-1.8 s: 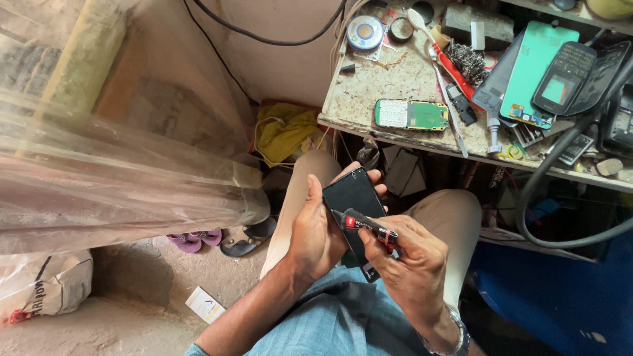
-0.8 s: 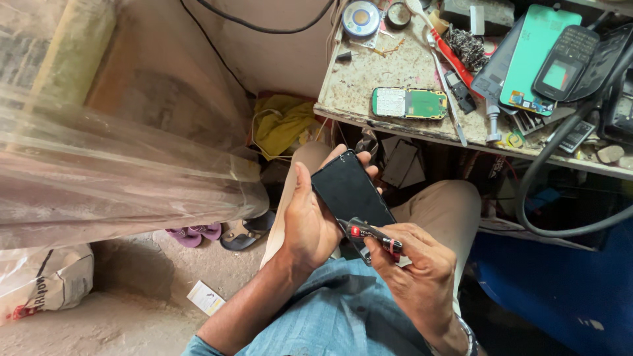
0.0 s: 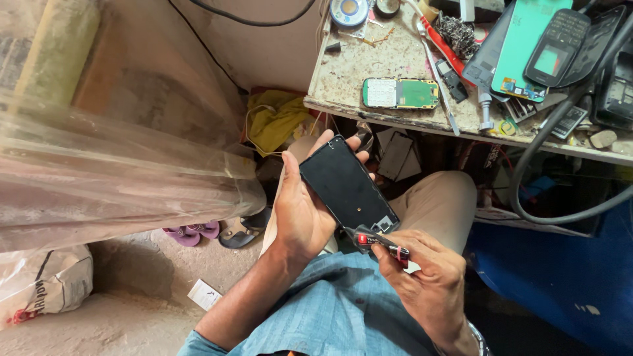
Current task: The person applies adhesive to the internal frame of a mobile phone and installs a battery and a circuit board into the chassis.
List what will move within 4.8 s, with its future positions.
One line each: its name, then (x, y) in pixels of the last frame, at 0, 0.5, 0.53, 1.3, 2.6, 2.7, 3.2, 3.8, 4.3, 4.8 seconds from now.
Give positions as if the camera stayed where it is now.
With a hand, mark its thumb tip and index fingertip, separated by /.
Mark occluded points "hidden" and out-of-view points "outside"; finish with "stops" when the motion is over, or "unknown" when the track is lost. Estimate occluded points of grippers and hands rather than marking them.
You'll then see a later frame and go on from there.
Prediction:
black opened smartphone chassis: (349, 192) (348, 190) (349, 190) (346, 190) (370, 197) (375, 204) (387, 226) stops
black and red glue tube: (379, 243) (386, 252) (386, 252) (397, 266) (437, 218) (440, 216) (445, 193) (457, 167) (409, 195) (399, 197)
left hand: (280, 152)/(333, 129) (278, 151)/(330, 128) (278, 151)/(330, 128) (278, 151)/(328, 127) (277, 171)/(339, 153) (278, 177)/(341, 166) (314, 184)/(369, 200) (347, 179)/(404, 195) (351, 187)/(400, 194) (353, 191)/(397, 195)
right hand: (374, 247)/(378, 238) (383, 254)/(387, 247) (384, 255)/(388, 248) (398, 266)/(400, 261) (453, 222)/(425, 204) (454, 220)/(431, 207) (461, 199)/(441, 185) (471, 173)/(452, 159) (406, 205)/(407, 197) (393, 203)/(395, 193)

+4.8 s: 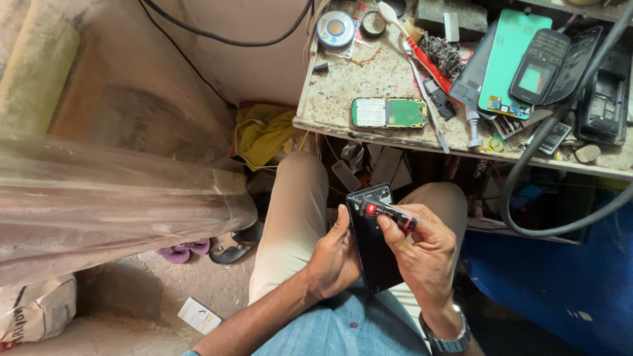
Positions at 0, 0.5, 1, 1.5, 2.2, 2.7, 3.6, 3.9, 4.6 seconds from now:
black opened smartphone chassis: (376, 239) (376, 239) (375, 238) (375, 238) (376, 237) (376, 238) (374, 239) (375, 239) (338, 224)
black and red glue tube: (386, 213) (388, 211) (392, 211) (397, 209) (406, 206) (414, 205) (421, 205) (425, 207) (483, 231)
left hand: (341, 206)/(384, 209) (340, 207)/(384, 209) (340, 206)/(385, 209) (341, 206)/(385, 208) (340, 205)/(386, 208) (338, 204)/(392, 209) (336, 203)/(391, 204) (337, 203)/(394, 207) (325, 171)/(367, 205)
right hand: (380, 219)/(381, 209) (382, 219)/(383, 209) (384, 218)/(387, 211) (389, 214)/(392, 207) (400, 211)/(403, 206) (408, 208)/(409, 204) (417, 208)/(420, 205) (420, 211)/(423, 208) (492, 248)/(481, 221)

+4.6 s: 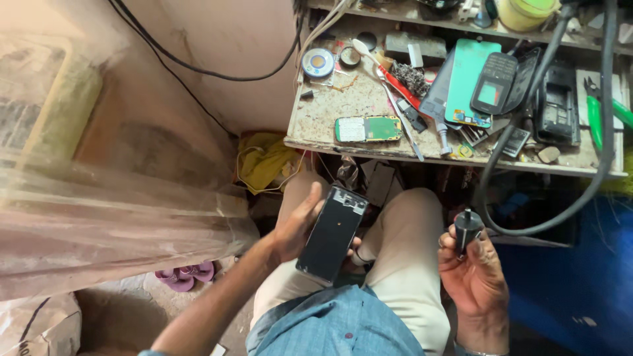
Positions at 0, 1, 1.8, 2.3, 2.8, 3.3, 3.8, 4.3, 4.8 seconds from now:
black opened smartphone chassis: (331, 233) (363, 247) (354, 246) stops
black and red glue tube: (466, 228) (457, 215) (296, 168) (277, 198) (297, 187) (314, 202) (316, 205) (313, 204) (314, 142)
small black glue cap: (307, 95) (307, 95) (307, 95) (316, 122) (328, 152) (340, 186) (342, 189) hidden hidden
left hand: (314, 184)/(357, 213) (397, 221)/(392, 201) (286, 179)/(289, 162) (288, 206)/(281, 172) (294, 197)/(297, 164) (323, 218)/(313, 179) (325, 221)/(315, 181) (324, 218)/(312, 178) (322, 157)/(311, 114)
right hand: (475, 244)/(464, 220) (476, 227)/(443, 204) (352, 168)/(329, 163) (308, 102)/(299, 95) (336, 126)/(329, 111) (349, 183)/(342, 179) (350, 187)/(344, 182) (340, 190)/(345, 182) (410, 143)/(424, 131)

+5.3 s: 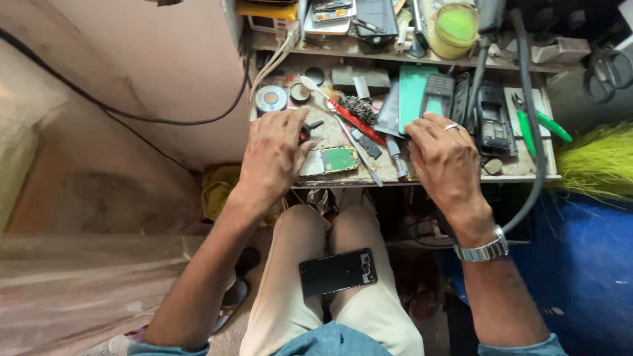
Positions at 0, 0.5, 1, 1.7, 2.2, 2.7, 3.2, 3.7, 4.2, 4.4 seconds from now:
black opened smartphone chassis: (337, 272) (337, 272) (337, 272) (337, 272) (337, 272) (337, 272) (337, 272) (347, 263) (352, 268) (341, 264)
small green circuit board: hidden hidden hidden hidden (402, 141) (423, 132) (444, 192) (426, 248) (412, 256) (411, 254)
stack of phone parts with mint-green screen panel: (419, 97) (425, 99) (435, 95) (430, 100) (432, 122) stops
left hand: (312, 146)/(303, 108) (396, 152)/(390, 136) (398, 133)/(395, 123) (385, 120)/(382, 111) (392, 143)/(401, 125) (362, 136)/(371, 130) (353, 226)/(354, 207) (346, 265)/(353, 236) (339, 278)/(347, 263) (336, 283)/(347, 265)
right hand: (415, 141)/(408, 127) (440, 134)/(438, 122) (453, 137)/(451, 121) (446, 143)/(444, 130) (412, 152)/(416, 131) (427, 142)/(432, 129) (451, 204)/(446, 199) (430, 256)/(428, 252) (419, 265)/(419, 254) (417, 263)/(414, 251)

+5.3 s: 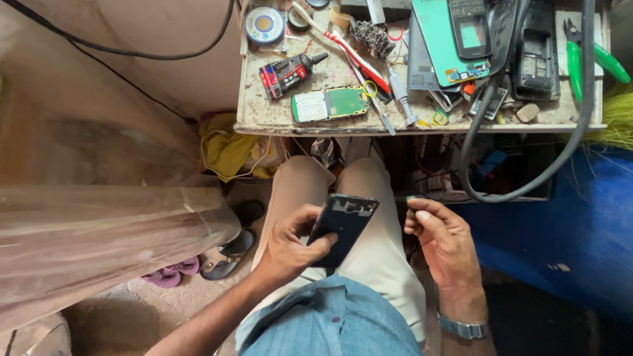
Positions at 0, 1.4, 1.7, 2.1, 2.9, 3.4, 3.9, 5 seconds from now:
black opened smartphone chassis: (340, 231) (332, 234) (330, 231) (321, 221) (321, 224) (314, 228) (306, 230) (291, 147)
small green circuit board: (411, 201) hidden hidden hidden (381, 192) (385, 178) (355, 113) hidden
left hand: (334, 240)/(333, 223) (328, 231)/(334, 213) (324, 229)/(326, 213) (316, 225)/(319, 207) (312, 243)/(326, 228) (306, 247)/(320, 234) (297, 251)/(309, 234) (293, 168)/(304, 152)
right hand: (421, 214)/(412, 203) (368, 210)/(359, 207) (369, 208)/(363, 206) (371, 212)/(365, 212) (393, 204)/(382, 197) (390, 190)/(393, 169) (361, 124)/(358, 107) (367, 115)/(363, 95)

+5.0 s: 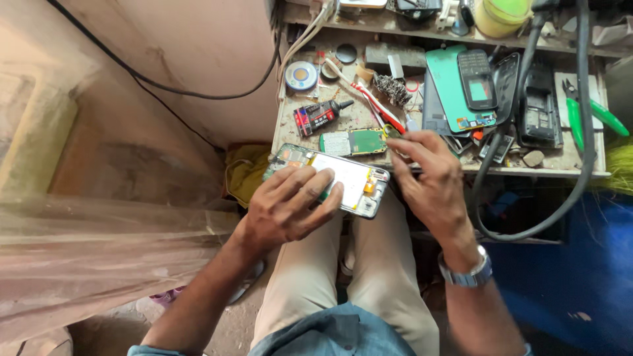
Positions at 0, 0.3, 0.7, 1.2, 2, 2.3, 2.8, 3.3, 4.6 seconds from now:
black opened smartphone chassis: (327, 181) (319, 171) (316, 168) (319, 166) (326, 162) (314, 168) (296, 167) (293, 169) (307, 217)
left hand: (326, 199)/(339, 186) (318, 190)/(332, 178) (318, 187)/(329, 175) (326, 184)/(333, 172) (331, 199)/(346, 178) (311, 203)/(299, 162) (273, 203)/(265, 114) (264, 209)/(253, 115) (312, 223)/(307, 198)
right hand: (392, 157)/(390, 140) (375, 147)/(378, 126) (371, 136)/(382, 123) (361, 190)/(372, 133) (357, 199)/(365, 140) (342, 203)/(348, 141) (327, 201)/(331, 138) (327, 205)/(333, 143) (377, 152)/(379, 147)

